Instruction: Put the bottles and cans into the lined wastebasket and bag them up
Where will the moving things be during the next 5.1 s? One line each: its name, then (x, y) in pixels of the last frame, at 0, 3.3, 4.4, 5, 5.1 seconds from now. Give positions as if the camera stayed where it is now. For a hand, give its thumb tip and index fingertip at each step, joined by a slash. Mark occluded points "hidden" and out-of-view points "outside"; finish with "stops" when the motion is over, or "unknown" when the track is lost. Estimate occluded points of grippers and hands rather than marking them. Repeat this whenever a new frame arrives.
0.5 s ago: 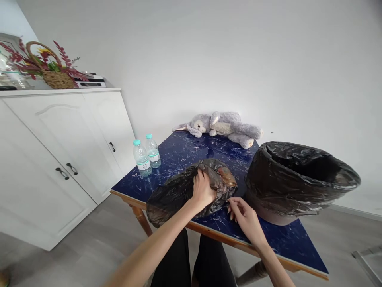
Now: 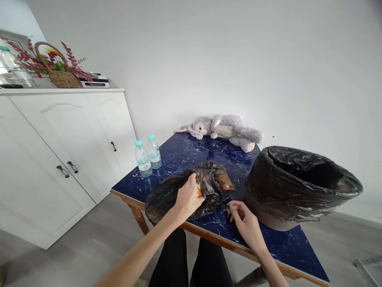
orange soda can: (224, 181) hidden (156, 173) stops
right hand: (232, 205)/(229, 205) (230, 208)/(233, 220) (233, 205)/(236, 218) stops

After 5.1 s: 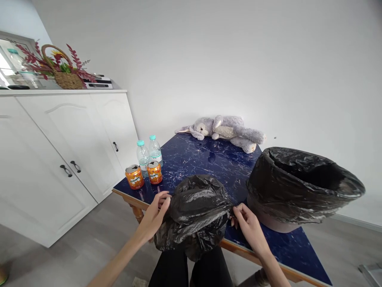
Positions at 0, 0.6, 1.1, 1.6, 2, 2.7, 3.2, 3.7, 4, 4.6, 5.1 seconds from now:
loose black plastic bag: (194, 216) (187, 225) (196, 195) (195, 224) (193, 226) (196, 198) (194, 202) (193, 207) (188, 207) (195, 204) (210, 204)
left hand: (168, 201)/(169, 193) (149, 203)/(154, 198) (164, 171)/(169, 168) (154, 197)/(161, 196) (190, 222)/(194, 199) (197, 254)/(210, 213) (155, 208)/(164, 206) (185, 202)/(191, 185) (205, 224)/(211, 203) (173, 211)/(180, 194) (165, 200)/(182, 197)
right hand: (234, 206)/(236, 219) (210, 210)/(214, 197) (227, 172)/(232, 157) (213, 256)/(208, 249) (207, 218)/(207, 205) (214, 187)/(221, 179) (222, 233)/(217, 211) (229, 206)/(228, 207) (221, 213)/(216, 198) (215, 204)/(216, 192) (173, 218)/(182, 187)

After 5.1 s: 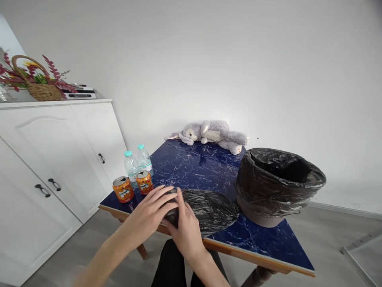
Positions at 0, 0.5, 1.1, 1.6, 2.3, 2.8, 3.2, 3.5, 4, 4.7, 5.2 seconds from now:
loose black plastic bag: (202, 210) (212, 211) (217, 214) (201, 210) (200, 196) (206, 202) (211, 209) (203, 198) (202, 185) (220, 173) (228, 170)
left hand: (156, 211)/(174, 206) (204, 212)/(211, 197) (204, 210)/(211, 200) (182, 224)/(186, 206) (209, 219)/(221, 206) (205, 215)/(210, 197) (201, 224)/(208, 211) (198, 212)/(201, 199) (180, 201)/(179, 193) stops
right hand: (166, 229)/(173, 196) (219, 206)/(220, 202) (205, 237)/(217, 211) (210, 224)/(203, 214) (202, 216)/(207, 200) (213, 221)/(216, 206) (232, 236)/(224, 229) (200, 233)/(195, 218) (191, 202)/(198, 192) (204, 181)/(212, 174) (216, 179)/(224, 174)

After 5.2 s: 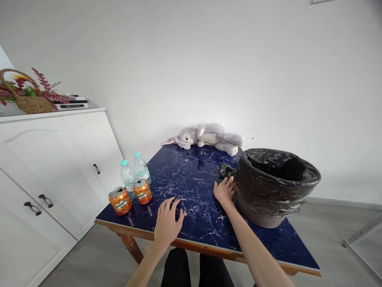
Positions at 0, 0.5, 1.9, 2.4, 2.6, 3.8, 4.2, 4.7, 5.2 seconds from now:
taupe plastic wastebasket: (273, 190) (273, 190) (273, 190) (273, 190) (273, 190) (273, 190) (264, 191) (204, 184) (202, 184)
black bin liner: (278, 178) (278, 178) (278, 178) (278, 178) (278, 178) (278, 178) (268, 178) (204, 171) (202, 172)
right hand: (216, 183)/(224, 177) (210, 208)/(215, 193) (211, 209)/(213, 195) (211, 208)/(214, 195) (211, 208)/(214, 194) (222, 199)/(218, 180) (269, 187)/(270, 181) (207, 177)/(210, 177) (237, 210)/(238, 198)

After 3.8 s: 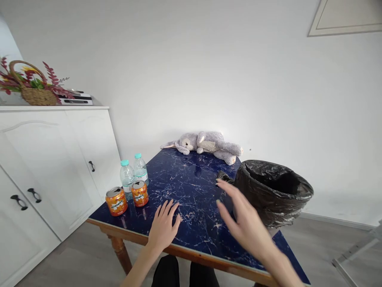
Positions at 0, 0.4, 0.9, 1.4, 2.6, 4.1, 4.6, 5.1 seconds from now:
orange soda can: (140, 194) (140, 194) (140, 194) (140, 194) (140, 194) (140, 194) (140, 192) (180, 161)
taupe plastic wastebasket: (270, 198) (262, 203) (204, 190) stops
black bin liner: (274, 187) (266, 190) (205, 178) (205, 181) stops
left hand: (178, 216)/(179, 204) (178, 217)/(175, 201) (178, 216)/(175, 201) (178, 216)/(175, 203) (137, 219)/(133, 210) (155, 173)/(149, 166) (147, 190)/(141, 185) (192, 168)/(158, 138)
right hand: (221, 207)/(218, 187) (267, 198)/(268, 193) (209, 184)/(211, 185) (234, 220)/(235, 208) (234, 226)/(230, 223) stops

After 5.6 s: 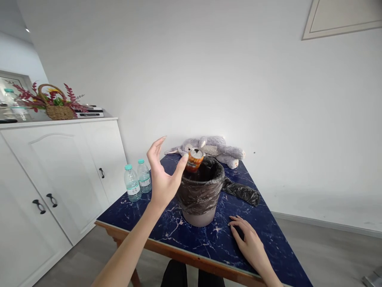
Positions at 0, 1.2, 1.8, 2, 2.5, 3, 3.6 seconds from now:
clear bottle with teal cap: (132, 183) (141, 140) (207, 169) (208, 174) stops
clear bottle with teal cap: (144, 176) (144, 176) (144, 176) (144, 176) (145, 178) (165, 145) (195, 170)
left hand: (188, 158)/(167, 139) (129, 136)/(113, 125) (166, 146)/(163, 136) (150, 146)/(149, 141) (146, 163)/(138, 158) (158, 139)/(140, 130) (181, 145)/(174, 137)

